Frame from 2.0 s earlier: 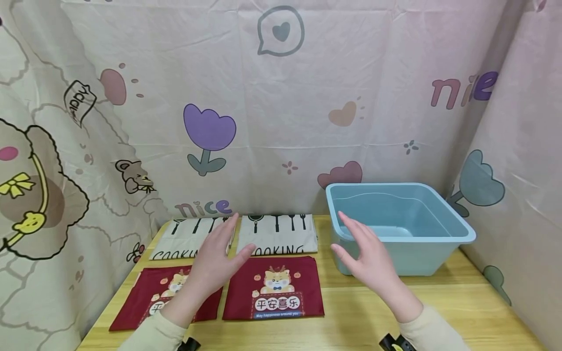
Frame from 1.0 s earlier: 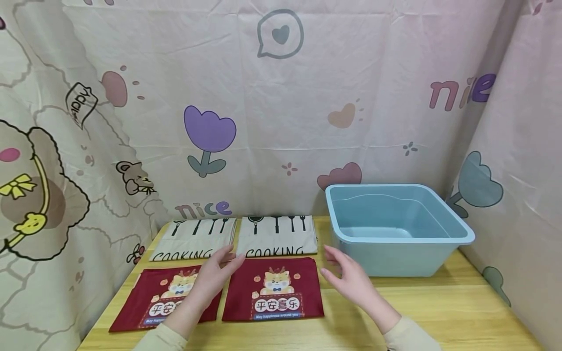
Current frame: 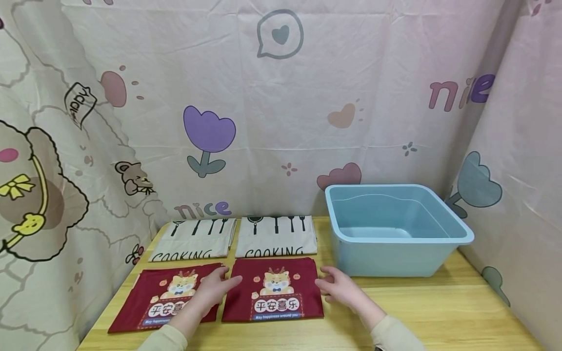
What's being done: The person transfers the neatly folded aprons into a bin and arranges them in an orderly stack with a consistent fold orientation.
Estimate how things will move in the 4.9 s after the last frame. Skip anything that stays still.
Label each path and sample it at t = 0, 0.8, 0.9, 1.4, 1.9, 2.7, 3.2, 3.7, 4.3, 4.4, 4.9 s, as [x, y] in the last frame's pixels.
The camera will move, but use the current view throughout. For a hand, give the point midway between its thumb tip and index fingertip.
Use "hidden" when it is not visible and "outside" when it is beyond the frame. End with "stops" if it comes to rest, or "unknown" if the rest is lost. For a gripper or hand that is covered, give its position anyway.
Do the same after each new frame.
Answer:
red folded apron with cartoon dog print: [274, 288] [273, 288] [273, 288] [274, 288] [274, 286] [264, 263] [257, 250] [267, 233] [295, 215] [300, 213] [326, 204]
left hand: [227, 275] [226, 275] [225, 275] [226, 280] [223, 279] [209, 257] [200, 243] [205, 227] [233, 206] [238, 204] [266, 196]
right hand: [315, 278] [315, 281] [315, 281] [312, 282] [310, 277] [305, 255] [301, 241] [312, 223] [343, 206] [348, 203] [375, 196]

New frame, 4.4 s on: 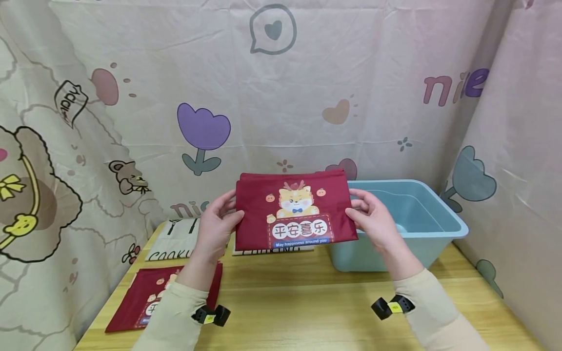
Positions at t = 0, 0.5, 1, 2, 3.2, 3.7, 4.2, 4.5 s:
red folded apron with cartoon dog print: [295, 210] [320, 200] [344, 198] [377, 196] [367, 229] stops
left hand: [233, 202] [261, 193] [289, 190] [325, 187] [328, 190] [329, 194] [330, 204] [325, 209]
right hand: [344, 200] [370, 192] [396, 193] [422, 187] [427, 197] [415, 200] [407, 205] [399, 207]

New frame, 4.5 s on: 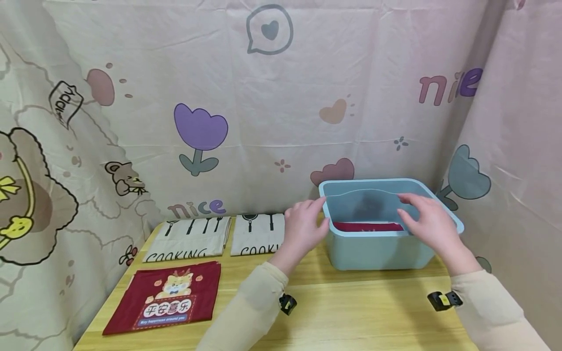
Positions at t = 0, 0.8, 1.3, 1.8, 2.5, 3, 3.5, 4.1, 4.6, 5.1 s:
red folded apron with cartoon dog print: [166, 295] [166, 295] [166, 295] [166, 295] [166, 295] [166, 295] [166, 295] [166, 295] [167, 295] [193, 292]
left hand: [323, 209] [304, 225] [299, 236] [285, 242] [238, 242] [204, 247] [178, 252] [160, 274] [162, 288] unknown
right hand: [396, 206] [371, 213] [353, 222] [330, 231] [300, 247] [278, 260] [265, 268] [259, 277] stops

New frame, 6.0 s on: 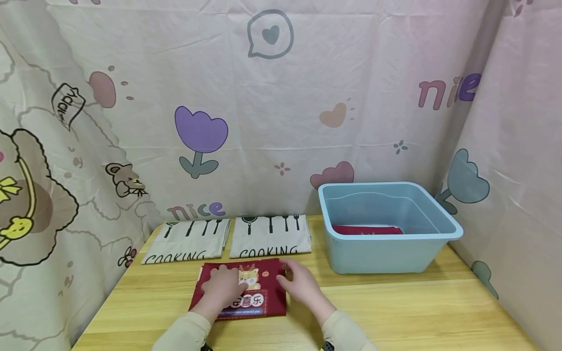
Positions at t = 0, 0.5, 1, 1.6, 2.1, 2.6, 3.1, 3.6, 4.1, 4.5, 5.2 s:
red folded apron with cartoon dog print: [240, 288] [245, 287] [245, 288] [245, 287] [245, 288] [245, 287] [246, 287] [247, 286] [251, 283] [250, 270] [250, 252]
left hand: [235, 286] [236, 282] [212, 275] [192, 277] [196, 280] [197, 284] [197, 282] [199, 283] [201, 279] [197, 266] [192, 245]
right hand: [273, 270] [281, 270] [282, 272] [284, 273] [284, 276] [282, 278] [283, 277] [283, 274] [285, 271] [287, 259] [290, 239]

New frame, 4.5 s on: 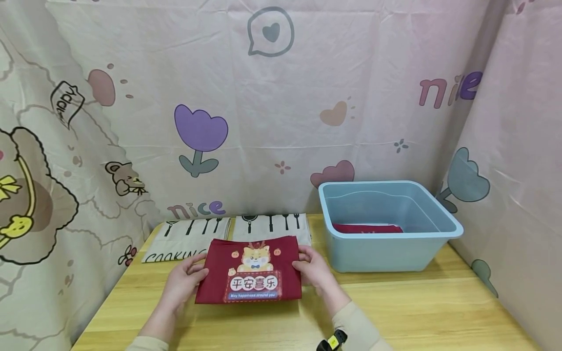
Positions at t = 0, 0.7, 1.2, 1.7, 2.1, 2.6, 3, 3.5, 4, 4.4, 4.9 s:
red folded apron with cartoon dog print: [251, 269] [251, 251] [252, 237] [265, 226] [282, 218] [308, 210] [327, 202] [344, 197] [357, 194] [371, 195] [379, 198]
left hand: [198, 265] [193, 244] [192, 232] [204, 219] [222, 211] [249, 202] [268, 193] [288, 187] [306, 186] [322, 188] [332, 190]
right hand: [288, 257] [290, 238] [293, 223] [308, 211] [327, 205] [354, 198] [373, 190] [391, 182] [404, 178] [414, 178] [422, 181]

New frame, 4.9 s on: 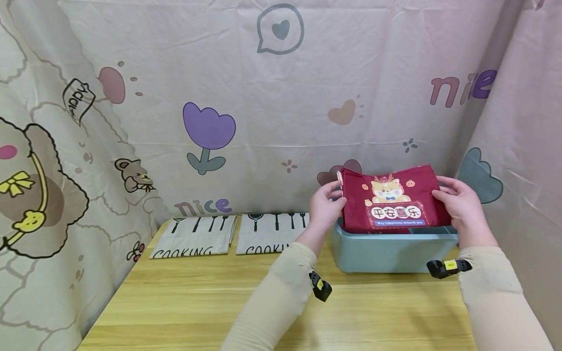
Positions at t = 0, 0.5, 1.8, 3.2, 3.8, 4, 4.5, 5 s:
red folded apron with cartoon dog print: [392, 198] [394, 201] [391, 230] stops
left hand: [340, 190] [340, 193] [338, 209] [296, 232] [275, 238] [270, 241] [267, 247] [267, 254]
right hand: [432, 181] [433, 186] [405, 199] [359, 212] [338, 216] [333, 220] [319, 223] [304, 230]

